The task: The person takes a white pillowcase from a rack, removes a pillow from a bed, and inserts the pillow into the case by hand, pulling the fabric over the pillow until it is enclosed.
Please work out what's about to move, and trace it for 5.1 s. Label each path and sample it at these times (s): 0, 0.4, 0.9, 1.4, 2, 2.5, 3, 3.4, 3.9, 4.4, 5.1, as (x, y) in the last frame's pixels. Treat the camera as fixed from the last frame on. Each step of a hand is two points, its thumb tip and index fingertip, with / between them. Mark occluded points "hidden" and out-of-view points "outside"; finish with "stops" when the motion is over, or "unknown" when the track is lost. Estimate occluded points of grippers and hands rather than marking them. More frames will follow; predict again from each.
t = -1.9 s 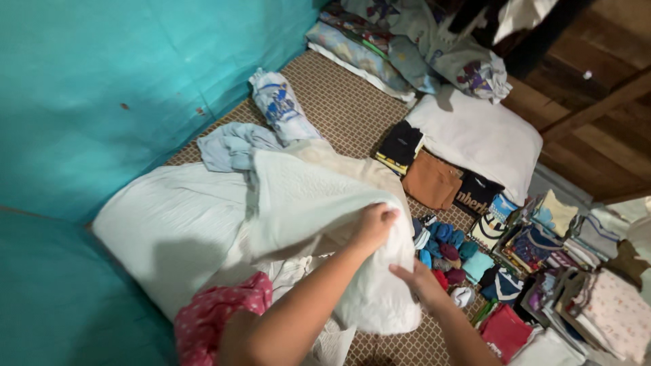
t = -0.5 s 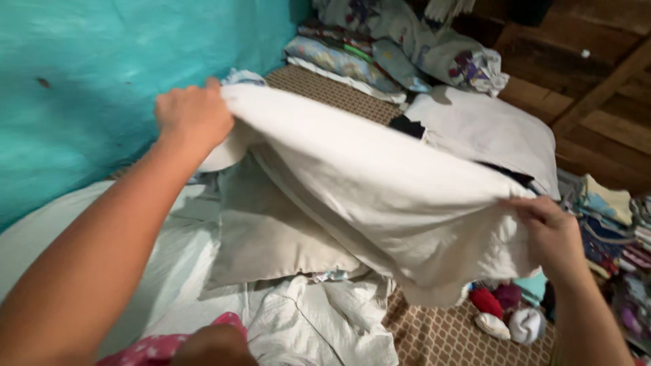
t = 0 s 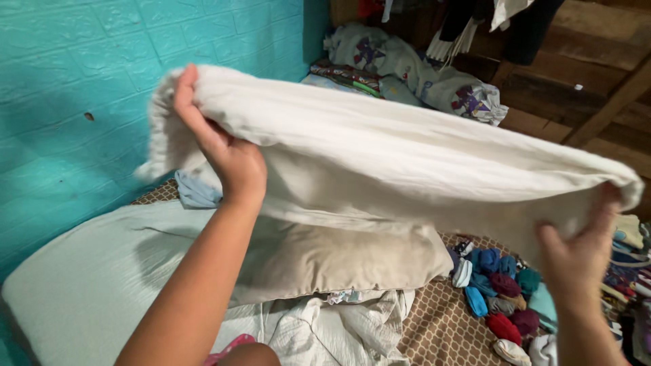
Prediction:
white pillowcase: (387, 158) (348, 157) (355, 224) (351, 222) (344, 200) (348, 186) (353, 176) (363, 184) (317, 208) (330, 197) (337, 203)
beige pillow: (331, 249) (331, 249) (331, 249) (331, 249) (331, 249) (329, 221) (340, 206) (281, 245) (244, 264) (223, 243) (192, 264)
left hand: (248, 105)/(196, 78) (257, 63)/outside (287, 206)/(267, 181) (258, 232)/(248, 223) (344, 261)/(343, 244) (357, 263)/(373, 233) (326, 219)/(322, 211) (187, 196)/(196, 185) (276, 238)/(280, 233) (320, 232)/(290, 219) (203, 238)/(201, 225)
right hand: (546, 229)/(615, 180) (539, 172)/(559, 144) (380, 255)/(387, 231) (383, 296)/(397, 287) (436, 207)/(458, 182) (444, 183)/(461, 152) (459, 191)/(475, 161) (465, 199)/(482, 172) (406, 220)/(419, 186) (427, 199)/(445, 168) (431, 219)/(448, 192)

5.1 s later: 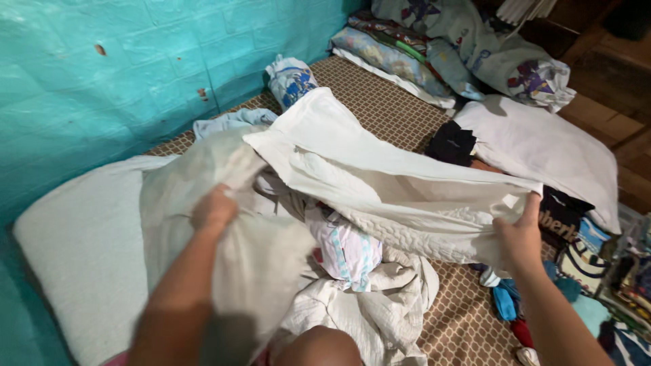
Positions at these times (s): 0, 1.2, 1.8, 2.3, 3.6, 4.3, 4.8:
white pillowcase: (381, 183) (379, 155) (445, 169) (452, 119) (419, 172) (385, 176) (392, 164)
beige pillow: (219, 244) (255, 304) (357, 322) (370, 232) (363, 267) (365, 276) (380, 266)
left hand: (227, 202)/(225, 187) (282, 294)/(325, 278) (435, 228)/(424, 218) (416, 102)/(412, 87) (395, 174)/(398, 164) (326, 159)/(315, 141) (388, 223)/(389, 199)
right hand: (498, 219)/(527, 189) (494, 199)/(543, 156) (490, 210)/(513, 164) (451, 217)/(466, 188) (466, 270)/(481, 244) (450, 243)/(460, 226) (455, 260)/(462, 244)

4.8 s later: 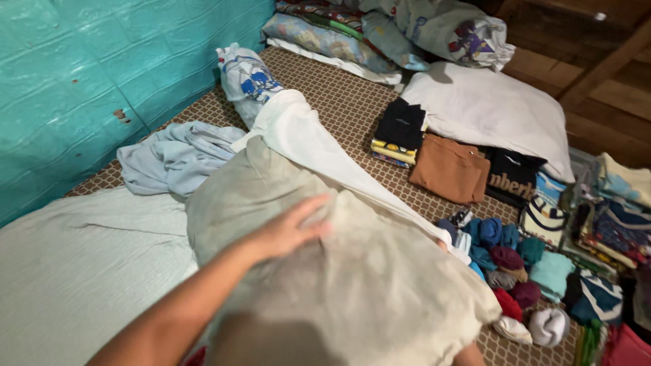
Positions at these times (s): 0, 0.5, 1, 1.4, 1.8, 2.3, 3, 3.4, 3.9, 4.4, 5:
white pillowcase: (325, 158) (340, 170) (302, 141) (333, 175) (357, 201) (357, 193) (363, 196) (384, 206) (359, 199) (349, 169) (384, 210)
beige pillow: (336, 269) (330, 296) (332, 298) (325, 294) (302, 274) (301, 272) (295, 273) (310, 261) (304, 270) (313, 266) (315, 251)
left hand: (325, 230)/(325, 199) (409, 329)/(448, 263) (402, 196)/(420, 157) (397, 274)/(425, 247) (400, 241)/(399, 222) (393, 298)/(397, 269) (396, 289)/(408, 265) (422, 301)/(425, 279) (330, 214)/(326, 211) (282, 220)/(267, 214) (341, 194)/(339, 195)
right hand: (408, 251)/(414, 231) (423, 258)/(424, 240) (406, 291)/(437, 254) (447, 282)/(445, 257) (426, 325)/(415, 299) (430, 338)/(419, 299) (440, 308)/(434, 278) (426, 333)/(421, 293) (405, 286)/(410, 259) (357, 213)/(360, 204) (363, 230)/(363, 226)

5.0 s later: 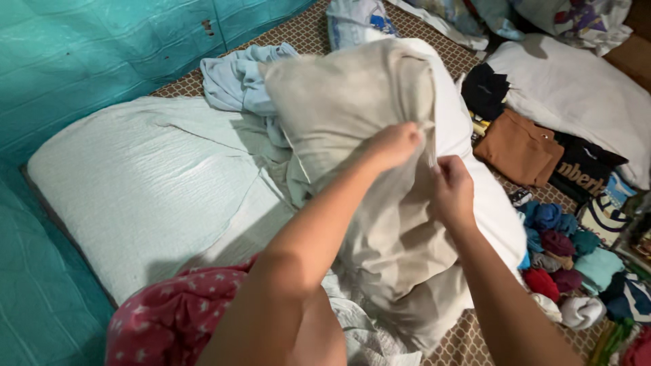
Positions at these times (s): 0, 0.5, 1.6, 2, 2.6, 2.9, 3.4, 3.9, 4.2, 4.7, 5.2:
white pillowcase: (463, 153) (481, 182) (463, 204) (464, 221) (495, 183) (502, 189) (507, 223) (500, 250) (498, 248) (504, 190) (524, 217)
beige pillow: (376, 183) (393, 211) (386, 253) (385, 257) (419, 293) (422, 295) (412, 284) (406, 275) (407, 276) (427, 292) (428, 297)
left hand: (418, 133)/(412, 136) (435, 211)/(427, 209) (374, 150)/(365, 127) (367, 163)/(337, 132) (473, 219)/(453, 206) (493, 238)/(483, 216) (468, 235)/(455, 216) (422, 229)/(441, 166) (439, 235)/(460, 187) (476, 232)/(501, 208) (475, 241)/(478, 223)
right hand: (435, 168)/(435, 165) (475, 220)/(479, 207) (425, 167)/(431, 165) (434, 168)/(437, 163) (503, 159)/(507, 157) (488, 191)/(497, 190) (472, 186)/(483, 174) (488, 187)/(491, 184) (496, 203)/(498, 197) (509, 209)/(503, 165) (485, 252)/(498, 209)

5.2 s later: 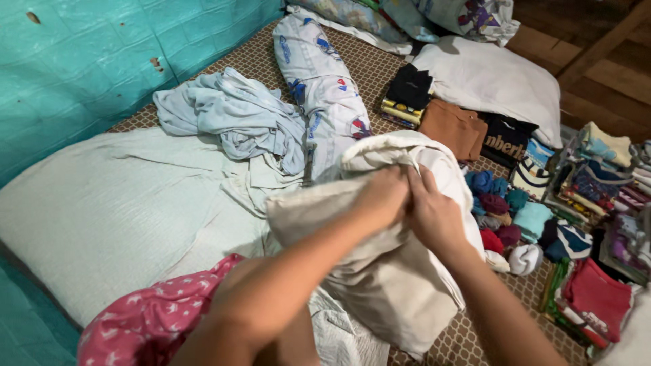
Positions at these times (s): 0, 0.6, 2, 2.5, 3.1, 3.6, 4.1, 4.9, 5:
white pillowcase: (432, 168) (440, 164) (440, 137) (458, 144) (456, 176) (451, 169) (436, 168) (426, 156) (423, 152)
beige pillow: (376, 254) (382, 247) (408, 232) (412, 234) (403, 239) (394, 250) (377, 234) (395, 243) (397, 239)
left hand: (404, 198)/(405, 183) (377, 207)/(374, 189) (390, 209)/(374, 155) (404, 199)/(399, 155) (359, 197)/(374, 178) (365, 201)/(373, 201) (326, 190)/(335, 177) (388, 219)/(377, 181) (399, 199)/(391, 178)
right hand: (411, 204)/(412, 165) (418, 198)/(409, 157) (425, 155)/(413, 122) (430, 189)/(414, 149) (507, 135)/(510, 114) (435, 61)/(421, 55) (408, 131)/(419, 107) (436, 180)/(435, 168) (439, 182)/(437, 169)

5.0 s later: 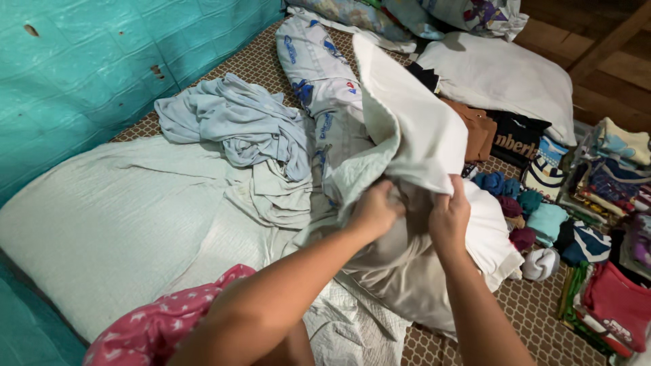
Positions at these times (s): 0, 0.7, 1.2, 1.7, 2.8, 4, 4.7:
white pillowcase: (427, 158) (417, 164) (451, 154) (433, 145) (441, 176) (412, 191) (412, 199)
beige pillow: (402, 249) (393, 246) (426, 204) (446, 202) (430, 242) (381, 261) (377, 271)
left hand: (403, 208)/(395, 185) (350, 138)/(347, 132) (349, 136)/(358, 136) (382, 195)/(384, 192) (371, 189)/(360, 183) (330, 179)/(332, 169) (327, 194)/(326, 184)
right hand: (444, 189)/(443, 175) (370, 231)/(383, 210) (399, 199)/(396, 156) (451, 205)/(428, 157) (390, 231)/(376, 197) (338, 204)/(331, 185) (318, 224)/(309, 210)

